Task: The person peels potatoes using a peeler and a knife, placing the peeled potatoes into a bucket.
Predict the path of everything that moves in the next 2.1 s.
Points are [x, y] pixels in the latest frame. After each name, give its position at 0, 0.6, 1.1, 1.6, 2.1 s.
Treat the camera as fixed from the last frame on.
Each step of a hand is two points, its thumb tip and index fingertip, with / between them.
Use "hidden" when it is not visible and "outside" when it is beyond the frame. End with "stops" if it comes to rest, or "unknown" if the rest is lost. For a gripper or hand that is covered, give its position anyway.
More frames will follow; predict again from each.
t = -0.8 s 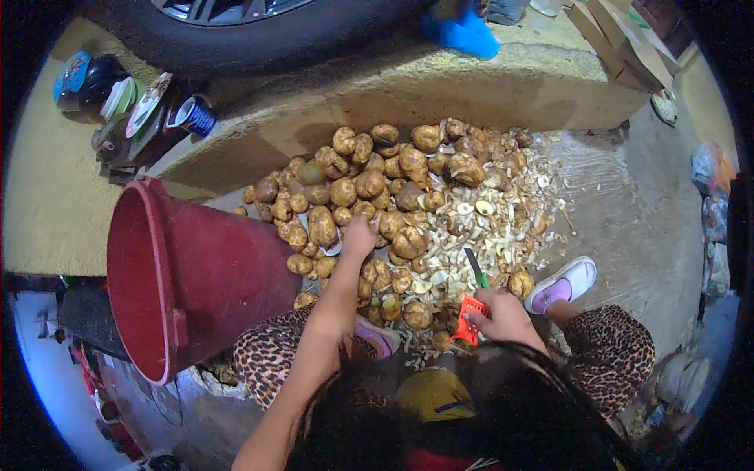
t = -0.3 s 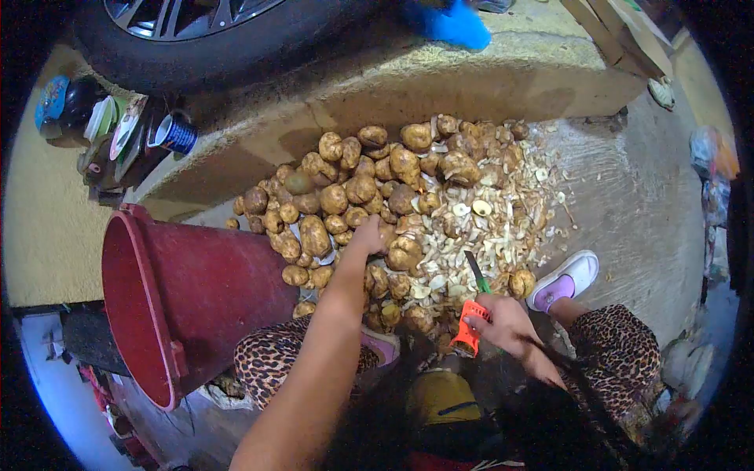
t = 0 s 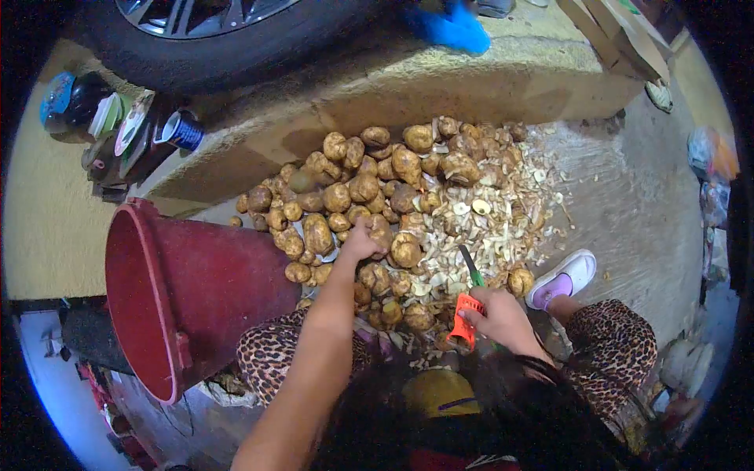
large brown potato: [379, 233] [383, 317] [422, 428] [427, 461] [425, 410]
green-handled knife: [474, 272] [497, 278] [519, 395] [520, 404] [493, 362]
orange peeler: [467, 320] [463, 343] [483, 429] [485, 429] [479, 399]
left hand: [384, 248]/[370, 222] [372, 340]/[388, 263] [441, 427]/[428, 399] [437, 433]/[416, 464] [426, 427]/[425, 359]
right hand: [466, 313]/[476, 306] [467, 340]/[486, 327] [489, 429]/[502, 421] [493, 432]/[504, 429] [488, 401]/[497, 395]

